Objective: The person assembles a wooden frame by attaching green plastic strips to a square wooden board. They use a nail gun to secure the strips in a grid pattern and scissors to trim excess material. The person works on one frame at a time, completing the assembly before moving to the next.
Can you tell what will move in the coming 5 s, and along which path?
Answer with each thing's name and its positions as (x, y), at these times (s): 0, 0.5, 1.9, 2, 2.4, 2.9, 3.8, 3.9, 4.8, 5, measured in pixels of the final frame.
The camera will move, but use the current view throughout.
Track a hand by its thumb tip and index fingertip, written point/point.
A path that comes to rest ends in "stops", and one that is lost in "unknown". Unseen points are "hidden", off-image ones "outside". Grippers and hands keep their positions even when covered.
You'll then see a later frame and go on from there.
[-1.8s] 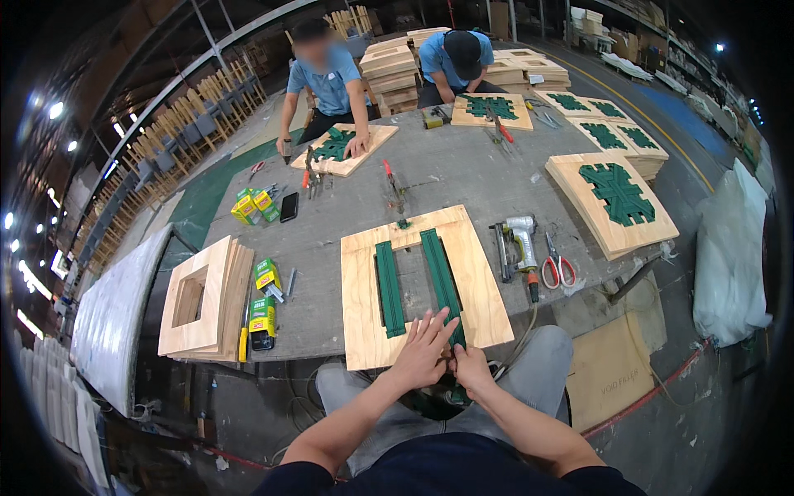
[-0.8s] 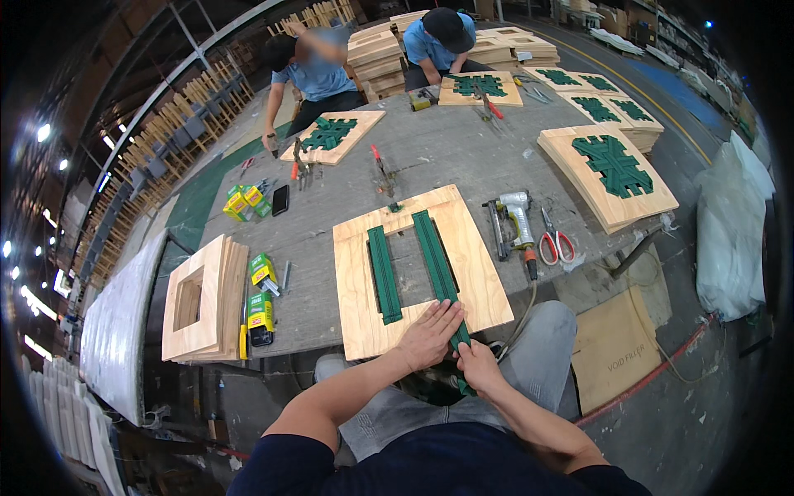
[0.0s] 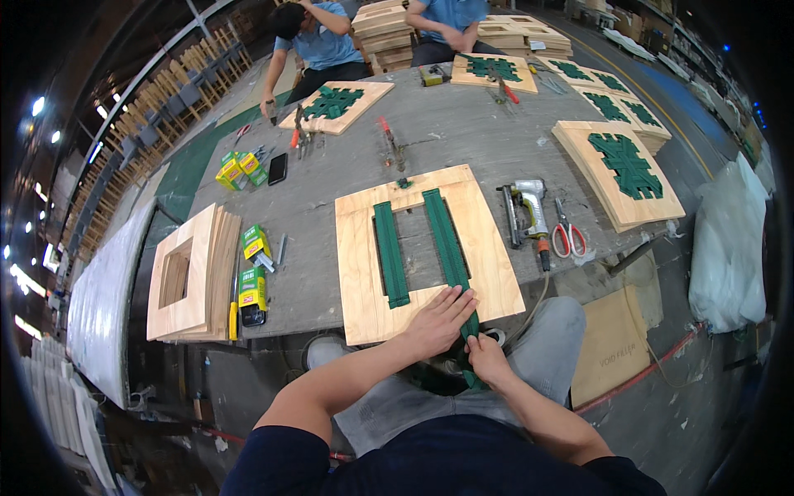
pneumatic staple gun: (531, 211) (531, 211) (534, 213) (536, 214) (552, 221) (493, 308) (484, 312) (477, 315) (512, 317) (498, 310)
green webbing strap: (448, 248) (452, 257) (457, 257) (460, 257) (465, 260) (468, 258) (467, 255) (465, 255) (448, 247) (441, 236)
left hand: (457, 328)/(476, 298) (465, 351)/(462, 343) (485, 329)/(483, 313) (484, 330)/(481, 313) (480, 332)/(477, 315) (484, 327)/(481, 313) (487, 330)/(483, 319) (486, 329)/(482, 320) (461, 296)/(471, 305) (455, 254)/(465, 266)
right hand: (469, 337)/(468, 351) (468, 334)/(469, 347) (534, 213)/(546, 213) (531, 212)/(544, 211) (540, 204)/(548, 204) (484, 308)/(488, 306) (475, 320)/(483, 313) (468, 322)/(477, 314) (494, 313)/(501, 308) (483, 308)/(490, 301)

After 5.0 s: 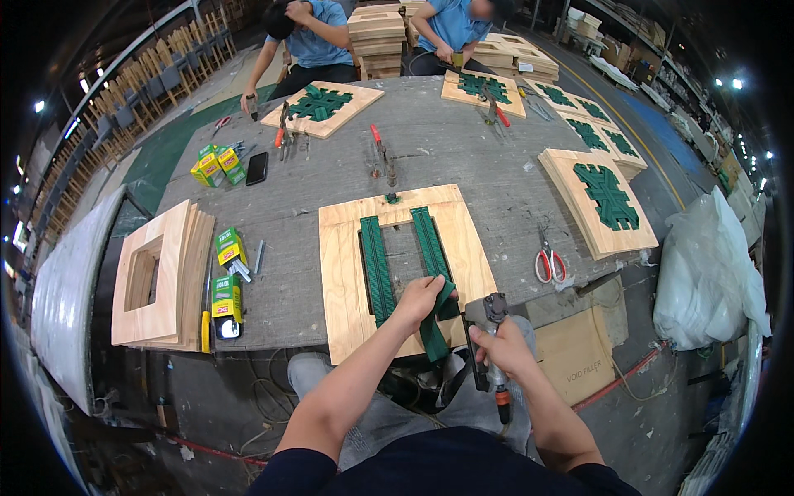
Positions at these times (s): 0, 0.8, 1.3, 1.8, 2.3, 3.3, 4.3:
pneumatic staple gun: (489, 335) (473, 332) (474, 331) (514, 270) (523, 255) stops
red-handled scissors: (547, 259) (547, 259) (547, 259) (547, 259) (553, 252) (509, 316) (546, 268)
green webbing strap: (432, 258) (436, 257) (434, 256) (445, 267) (446, 268) (447, 260) (448, 262)
left hand: (445, 277)/(453, 288) (448, 277)/(455, 285) (445, 277)/(455, 290) (454, 337)/(446, 333) (450, 339)/(439, 337) (438, 277)/(443, 290) (395, 332)/(390, 298)
right hand: (471, 332)/(477, 324) (457, 332)/(464, 324) (464, 328)/(470, 321) (511, 246)/(507, 253) (519, 254)/(527, 259) (499, 329)/(499, 303) (527, 279)/(537, 262)

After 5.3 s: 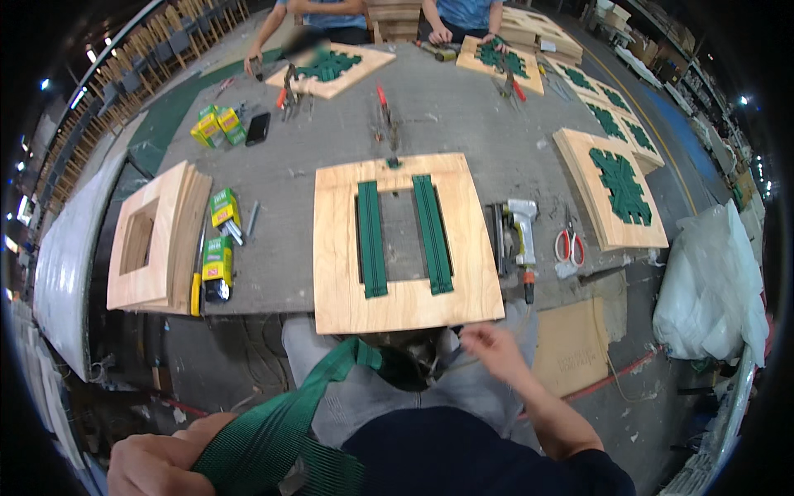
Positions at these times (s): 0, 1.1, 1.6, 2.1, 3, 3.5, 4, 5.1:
long green webbing strap: (279, 428) (295, 409) (361, 280) (215, 386) (322, 324) (368, 330) (412, 312) (420, 319)
right hand: (463, 339)/(460, 332) (454, 315)/(442, 325) (408, 341)/(405, 308) (368, 359)/(367, 352) (403, 370)/(402, 344) (415, 390)/(421, 379) (428, 297)/(419, 299) (435, 319)/(436, 308)

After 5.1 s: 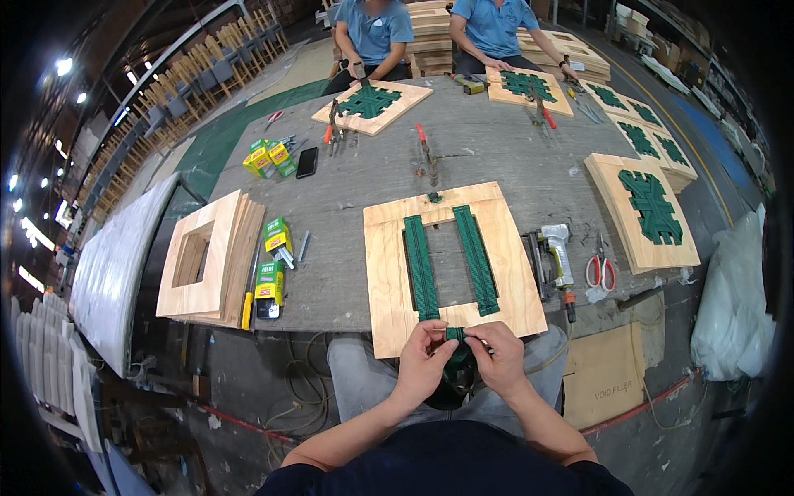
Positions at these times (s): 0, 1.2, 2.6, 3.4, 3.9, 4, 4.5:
pneumatic staple gun: (555, 257) (555, 257) (555, 257) (567, 258) (470, 220) (464, 220) (461, 222)
long green webbing strap: (455, 340) (461, 323) (455, 282) (457, 281) (463, 282) stops
left hand: (452, 338)/(452, 334) (458, 339)/(460, 336) (441, 239)/(435, 218) stops
right hand: (469, 340)/(470, 330) (466, 290)/(466, 287) (487, 206)/(487, 207) (555, 243)/(563, 242) (452, 204)/(459, 206) (445, 205)/(452, 207) (441, 210)/(448, 213)

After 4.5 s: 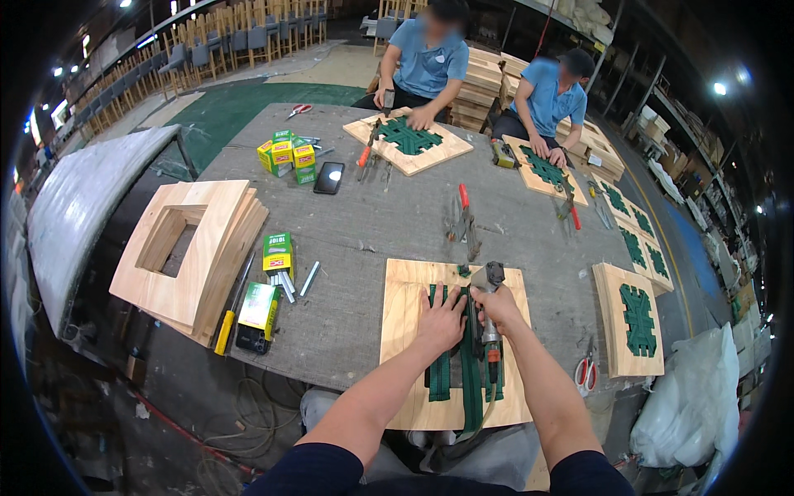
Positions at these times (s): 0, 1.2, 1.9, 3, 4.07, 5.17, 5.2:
pneumatic staple gun: (488, 306) (489, 309) (507, 317) (558, 350) stops
long green webbing strap: (471, 366) (473, 368) (470, 359) (460, 359) (460, 355) (458, 347) (459, 348)
left hand: (465, 316)/(464, 293) (465, 313)/(458, 312) (460, 312)/(454, 312) (454, 458)/(450, 448) (455, 478)/(436, 477) (447, 423)/(478, 394) (447, 424)/(477, 394)
right hand: (471, 288)/(475, 292) (468, 292)/(475, 294) (502, 291)/(501, 296) (559, 401)/(558, 394) (463, 387)/(452, 394) (458, 422)/(450, 430) (458, 423)/(449, 431)

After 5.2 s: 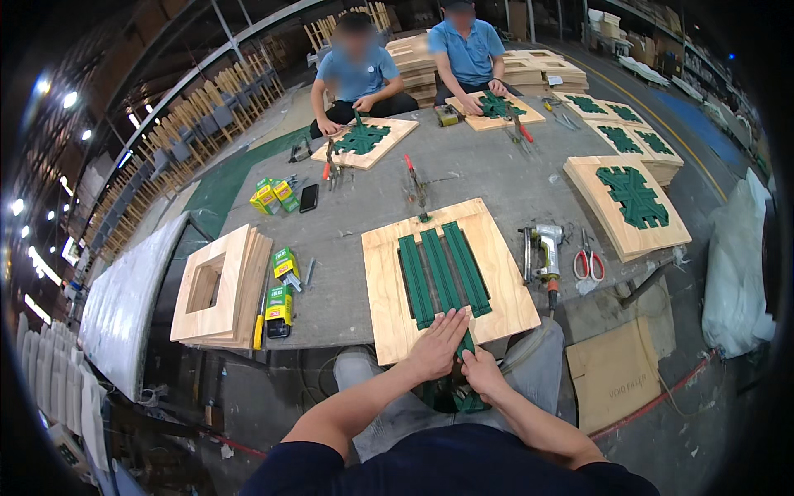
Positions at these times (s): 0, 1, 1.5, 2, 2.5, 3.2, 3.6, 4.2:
pneumatic staple gun: (547, 254) (547, 254) (547, 254) (547, 254) (547, 254) (544, 252) (541, 265) (476, 329)
long green webbing strap: (444, 284) (443, 284) (441, 285) (450, 296) (448, 297) (454, 291) (463, 292) (468, 289)
left hand: (453, 355)/(465, 316) (456, 353)/(470, 326) (455, 360)/(471, 335) (471, 363)/(466, 361) (476, 358)/(475, 344) (478, 349)/(476, 329) stops
right hand: (462, 351)/(459, 362) (465, 362)/(463, 374) (463, 365)/(463, 375) (466, 366)/(468, 368) (468, 376)/(474, 373) (547, 256)/(552, 252) (541, 249)/(549, 259) (470, 329)/(475, 326)

